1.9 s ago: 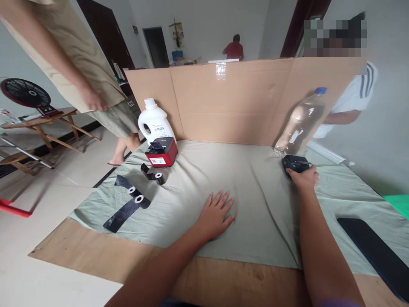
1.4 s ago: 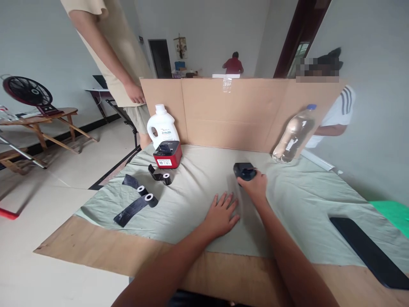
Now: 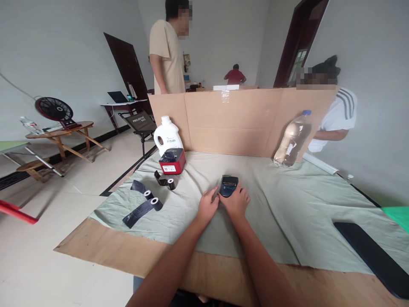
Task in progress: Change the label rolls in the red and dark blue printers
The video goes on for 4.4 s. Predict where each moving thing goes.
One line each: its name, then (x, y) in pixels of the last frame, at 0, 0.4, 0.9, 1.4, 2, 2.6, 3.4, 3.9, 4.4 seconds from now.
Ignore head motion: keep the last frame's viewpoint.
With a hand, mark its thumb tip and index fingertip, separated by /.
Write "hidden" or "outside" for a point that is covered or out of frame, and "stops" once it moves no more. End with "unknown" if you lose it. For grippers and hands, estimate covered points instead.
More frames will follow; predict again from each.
thin, nearly used-up black label roll: hidden hidden hidden hidden hidden hidden hidden (230, 169) (178, 178)
left hand: (217, 196)/(219, 187) (217, 192)/(222, 183) (215, 194)/(220, 182) (214, 193)/(220, 182) (215, 192)/(221, 183) (224, 190)/(220, 182) stops
right hand: (221, 192)/(239, 184) (221, 196)/(236, 183) (223, 197)/(237, 183) (223, 197)/(236, 182) (222, 197)/(235, 182) (230, 195)/(235, 182) (232, 182)/(229, 182) (231, 169)/(232, 167) (177, 181)/(176, 178)

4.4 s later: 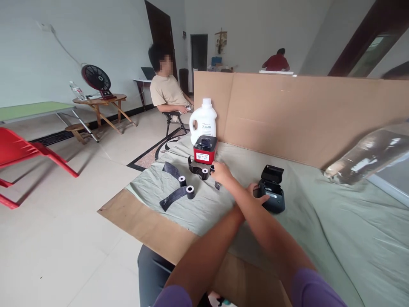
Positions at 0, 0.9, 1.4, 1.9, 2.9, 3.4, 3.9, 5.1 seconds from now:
dark blue label printer: (272, 194) (270, 195) (266, 196) (266, 195) (265, 201) (264, 196) (289, 191) (357, 208)
black label roll with white core: (205, 174) (252, 174) (278, 184) (270, 186) hidden hidden hidden hidden
left hand: (269, 198)/(260, 184) (267, 196)/(260, 189) (267, 198)/(265, 182) (265, 202)/(274, 195) (265, 208)/(273, 207) (266, 205)/(262, 185) (298, 205)/(294, 186) (222, 174)/(217, 169)
right hand: (213, 173)/(212, 170) (252, 172)/(251, 160) (279, 186)/(271, 178) (270, 186)/(266, 182) (272, 186)/(268, 176) (270, 186)/(273, 185) unknown

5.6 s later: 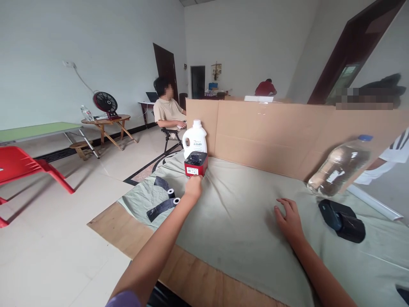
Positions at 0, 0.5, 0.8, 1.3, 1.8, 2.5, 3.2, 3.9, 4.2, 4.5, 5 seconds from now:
red and black label printer: (196, 165) (196, 165) (196, 165) (195, 164) (223, 179) (246, 198) (248, 200) (249, 200) (250, 201) (251, 200) (252, 193)
thin, nearly used-up black label roll: (191, 181) (186, 182) (183, 189) stops
black label roll with white core: hidden hidden hidden hidden hidden hidden hidden hidden hidden (247, 189) (202, 172)
left hand: (196, 184)/(202, 180) (186, 184)/(187, 175) (186, 160)/(184, 159) (187, 162)/(190, 161) (210, 181)/(210, 171) (235, 197)/(235, 189) (236, 199)/(237, 192) stops
right hand: (276, 207)/(276, 200) (273, 207)/(273, 200) (222, 184)/(223, 178) (193, 170)/(204, 159) (224, 189)/(234, 173) (249, 209)/(261, 194) (250, 210)/(265, 196) (260, 186)/(259, 183) (251, 198)/(246, 195) (250, 197)/(249, 193) (195, 169)/(201, 171)

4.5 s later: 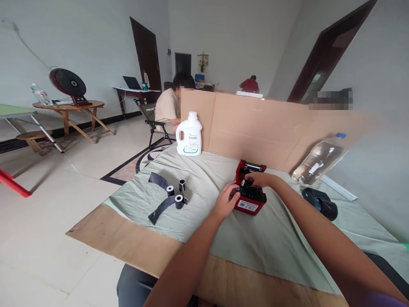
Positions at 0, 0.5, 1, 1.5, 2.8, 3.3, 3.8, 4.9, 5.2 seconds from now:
black label roll with white core: (247, 182) (204, 167) (188, 174) stops
black label roll with white core: (170, 191) (170, 191) (170, 191) (170, 191) (191, 179) (190, 183) (188, 182) (197, 177) (199, 178)
left hand: (238, 193)/(240, 188) (239, 194)/(240, 187) (238, 194)/(239, 186) (244, 199)/(239, 185) stops
right hand: (250, 190)/(249, 186) (197, 164)/(203, 166) (183, 174)/(188, 170) (175, 198)/(178, 195) (195, 184)/(187, 177) (186, 186)/(188, 185) (182, 184)/(187, 186) (189, 176)/(194, 171) (179, 184)/(179, 181)

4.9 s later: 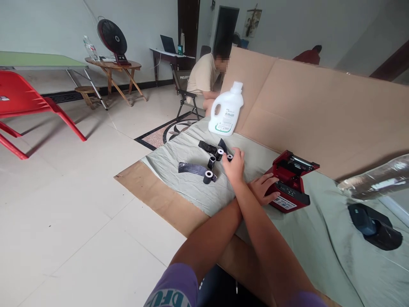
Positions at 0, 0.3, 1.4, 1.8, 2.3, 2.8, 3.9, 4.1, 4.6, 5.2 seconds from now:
thin, nearly used-up black label roll: (212, 162) (213, 161) (283, 180) (276, 179) hidden hidden hidden hidden hidden hidden
left hand: (280, 194)/(280, 180) (280, 194)/(280, 179) (278, 193)/(281, 180) (285, 193)/(287, 183) (293, 185)/(292, 189) (298, 185)/(296, 189) (278, 179)/(282, 166) (279, 179)/(283, 168) (277, 179)/(282, 168) (263, 118)/(249, 108)
right hand: (223, 155)/(228, 151) (211, 160)/(211, 158) (294, 183)/(285, 179) (289, 183)/(280, 177) (322, 169)/(315, 170) (310, 195)/(306, 185) (305, 192)/(305, 178) (305, 191)/(303, 180) stops

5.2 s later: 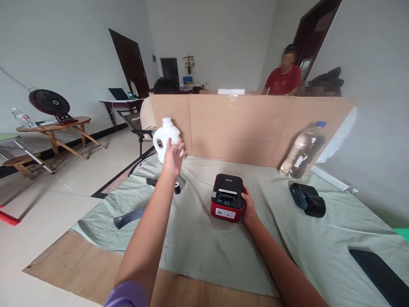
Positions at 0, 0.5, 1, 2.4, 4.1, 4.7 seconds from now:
red and black label printer: (228, 198) (227, 197) (229, 197) (228, 197) (187, 169) (169, 167)
black label roll with white core: (167, 186) (167, 186) (167, 186) (166, 186) hidden (157, 197)
left hand: (180, 146)/(171, 139) (215, 188)/(217, 181) (189, 184)/(193, 176) (163, 187)/(170, 185) unknown
right hand: (241, 193)/(239, 183) (244, 192)/(240, 187) (244, 192)/(241, 188) (244, 192)/(240, 187) (191, 181)/(195, 166) unknown

